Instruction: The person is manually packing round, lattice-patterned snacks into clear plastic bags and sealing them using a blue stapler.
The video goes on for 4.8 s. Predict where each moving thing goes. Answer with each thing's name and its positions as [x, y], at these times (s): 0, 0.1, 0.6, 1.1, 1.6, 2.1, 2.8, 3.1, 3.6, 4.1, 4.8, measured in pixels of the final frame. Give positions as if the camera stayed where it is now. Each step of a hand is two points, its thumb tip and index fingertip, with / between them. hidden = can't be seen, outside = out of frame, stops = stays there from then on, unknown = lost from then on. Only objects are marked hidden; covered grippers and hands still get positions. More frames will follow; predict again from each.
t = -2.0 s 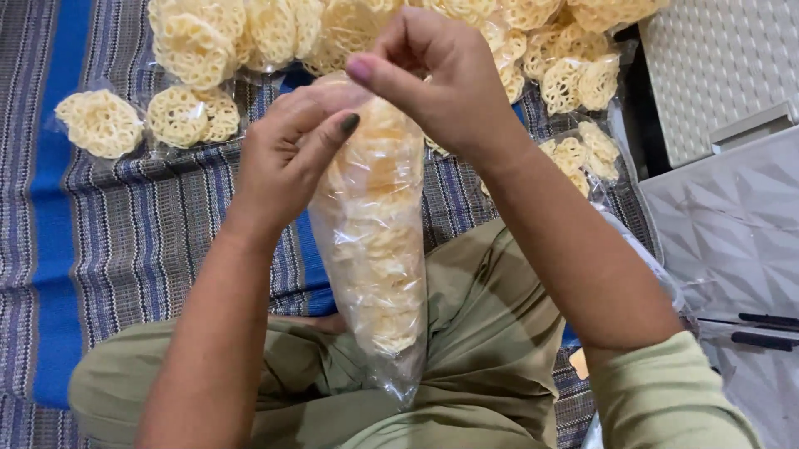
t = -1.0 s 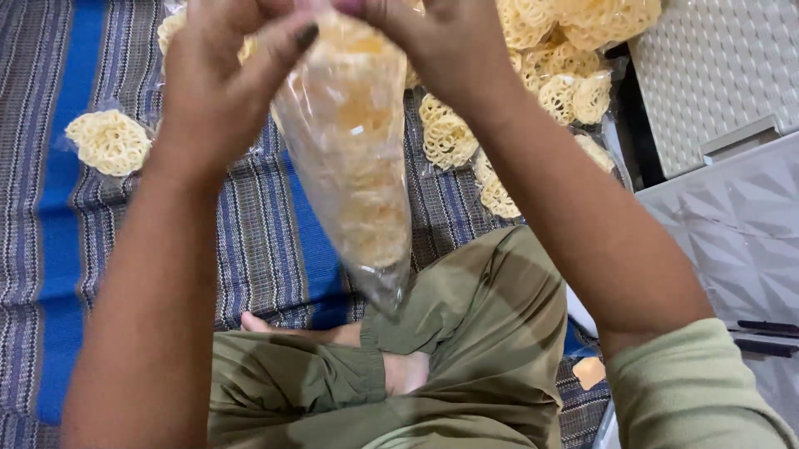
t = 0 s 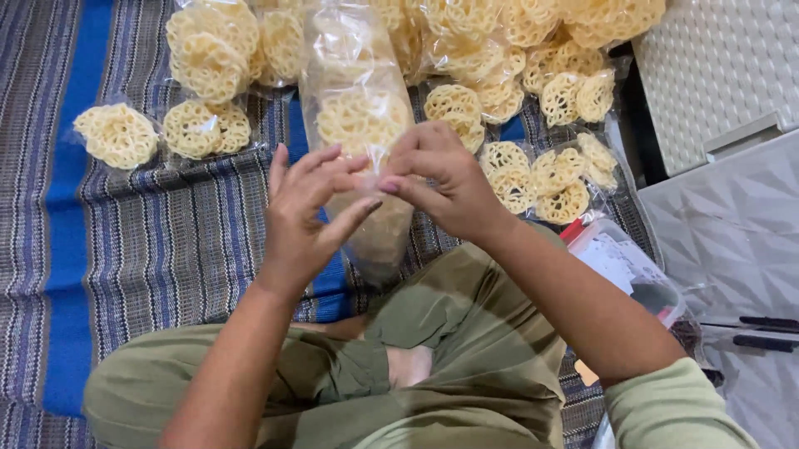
long clear bag of lattice snacks: [360, 137] [363, 136] [379, 144] [380, 144] [386, 147] [396, 146] stops
left hand: [374, 197]/[365, 188] [386, 214]/[379, 203] [405, 227]/[399, 223] [413, 244]/[402, 231] [410, 244]/[410, 236] [420, 247]/[410, 241] [418, 241]/[403, 244] [424, 246]/[416, 224] [418, 240]/[416, 228] [410, 239]/[412, 232] [386, 234]/[385, 214]
right hand: [384, 184]/[384, 185] [396, 196]/[396, 203] [426, 225]/[419, 215] [411, 229]/[407, 215] [419, 243]/[420, 226] [427, 222]/[428, 217] [429, 246]/[429, 220] [434, 235]/[436, 227] [436, 241]/[442, 229] [469, 233]/[468, 208] [604, 367]/[606, 372]

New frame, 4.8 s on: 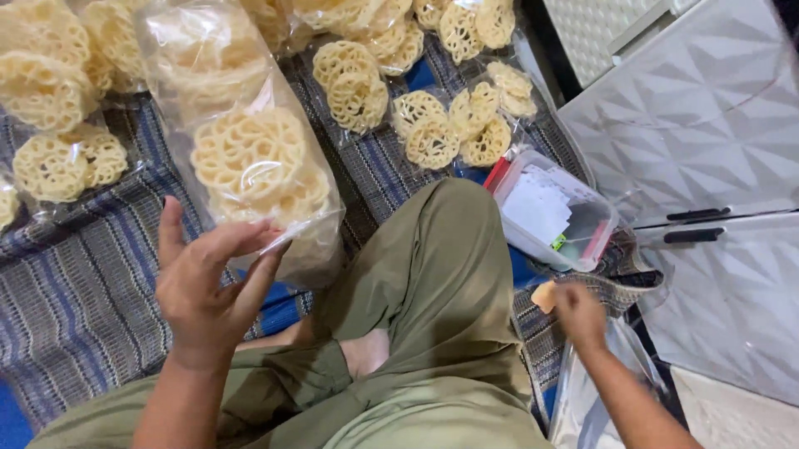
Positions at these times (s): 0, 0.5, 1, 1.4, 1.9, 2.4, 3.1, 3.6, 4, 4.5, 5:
long clear bag of lattice snacks: [243, 140] [231, 155] [241, 152] [238, 143] [242, 145] [241, 145] [239, 149] [245, 140] [239, 145] [231, 157] [281, 162]
clear plastic container with red clips: [551, 210] [551, 210] [520, 197] [521, 195] [514, 186] [518, 193] [517, 190] [550, 222] [615, 88] [548, 206] [543, 218]
stack of white paper labels: [538, 203] [538, 203] [538, 203] [538, 203] [501, 176] [518, 170] [529, 173] [550, 219] [652, 71] [555, 198] [538, 203]
left hand: [271, 240]/[252, 224] [275, 258]/[256, 239] [280, 254]/[259, 236] [276, 246]/[258, 227] [282, 245]/[265, 228] [279, 250]/[264, 235] [277, 253]/[264, 238] [279, 248]/[268, 234] [270, 254]/[259, 243] [269, 279]/[264, 272] [322, 293]/[322, 282]
right hand: [561, 290]/[564, 293] [583, 257]/[600, 244] [532, 261]/[550, 243] [585, 199]/[577, 195] [497, 199]/[534, 179] [530, 197]/[548, 172] [476, 197]/[479, 197] [532, 278]/[530, 264] [601, 169]/[598, 158] [530, 251]/[539, 245] [548, 198]/[559, 171]

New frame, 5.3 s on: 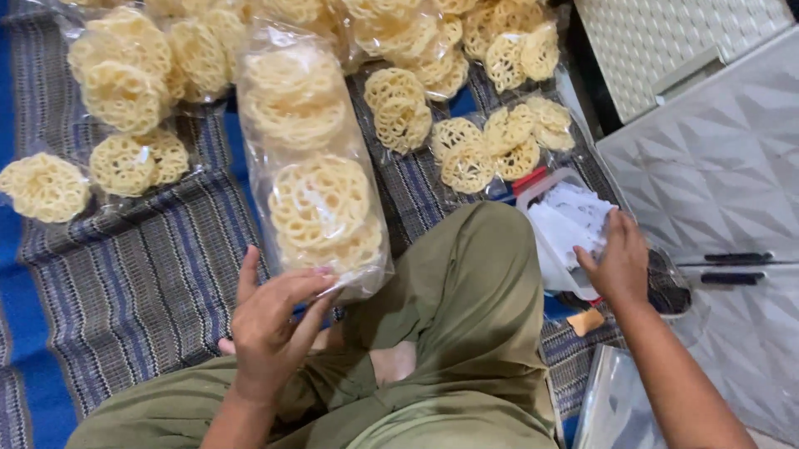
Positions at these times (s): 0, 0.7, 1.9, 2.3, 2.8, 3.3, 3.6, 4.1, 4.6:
long clear bag of lattice snacks: [310, 168] [316, 149] [306, 146] [307, 138] [327, 150] [344, 153] [344, 155] [351, 152] [352, 147]
blue stapler: hidden hidden hidden hidden [608, 278] outside [491, 399] [428, 318] [399, 303]
clear plastic container with red clips: [568, 234] [584, 228] stops
left hand: [333, 294]/[331, 283] [320, 263]/[318, 258] [312, 270]/[307, 265] [303, 269]/[295, 260] [337, 272]/[332, 257] [370, 262]/[370, 255] [367, 263]/[366, 257] [382, 258]/[371, 247] [383, 256]/[372, 242]
right hand: [581, 247]/[617, 209] [618, 262]/[635, 253] [510, 303]/[513, 277] [503, 262]/[503, 245] [598, 311]/[635, 258] [497, 384]/[421, 410] [493, 318]/[440, 328] [433, 284]/[417, 240] [415, 261]/[400, 237]

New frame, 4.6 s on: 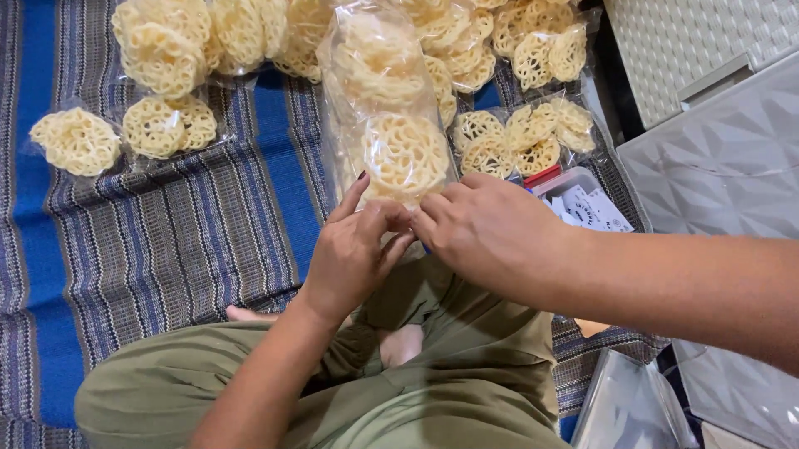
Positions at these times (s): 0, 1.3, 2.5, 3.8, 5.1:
long clear bag of lattice snacks: [387, 122] [341, 130] [379, 246] [368, 253] [366, 211]
blue stapler: [428, 246] [497, 381] [516, 364] stops
left hand: [406, 228]/[398, 211] [300, 90]/[288, 83] unknown
right hand: [437, 232]/[424, 209] [498, 391]/[467, 346] [466, 89]/[456, 98] [430, 139]/[432, 143] [430, 82]/[386, 82]

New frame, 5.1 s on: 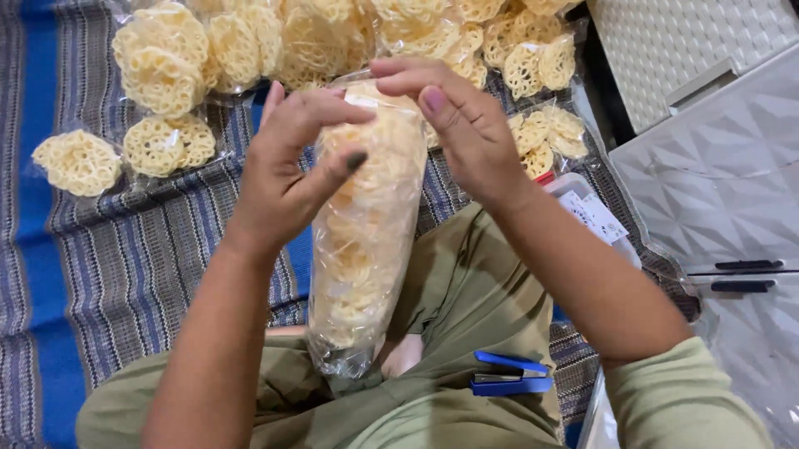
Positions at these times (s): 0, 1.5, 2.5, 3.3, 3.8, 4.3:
long clear bag of lattice snacks: [363, 224] [373, 228] [373, 224] [378, 223] [362, 169] [317, 142]
left hand: [364, 150]/[363, 126] [374, 127]/[379, 115] [386, 155]/[361, 60] [393, 153]/[394, 135] [303, 26]/outside [368, 277]/[383, 262]
right hand: [423, 100]/[382, 100] [414, 135]/[410, 128] [413, 168]/[410, 121] [423, 158]/[416, 146] unknown

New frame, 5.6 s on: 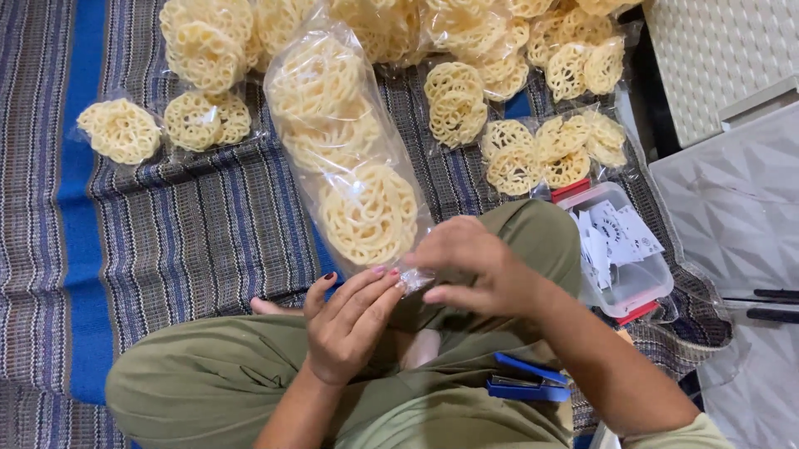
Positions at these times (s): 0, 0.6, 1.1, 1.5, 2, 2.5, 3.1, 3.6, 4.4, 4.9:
long clear bag of lattice snacks: [346, 156] [343, 156] [341, 158] [334, 156] [318, 166] [319, 168] [322, 167] [321, 161] [325, 160] [322, 150]
left hand: [392, 299]/[399, 286] [396, 301]/[401, 292] [395, 301]/[400, 298] [392, 285]/[383, 252] [415, 316]/[421, 308] [420, 315]/[395, 286] [390, 295]/[391, 280] [387, 288]/[385, 286] [387, 307]/[387, 301] [386, 295]/[392, 289]
right hand: [422, 283]/[410, 263] [404, 230]/[405, 225] [393, 237]/[394, 221] [391, 226]/[386, 212] [371, 235]/[376, 227] [368, 242]/[376, 226] [420, 295]/[403, 271] [410, 292]/[405, 277] [410, 290]/[398, 279] [412, 291]/[404, 284]

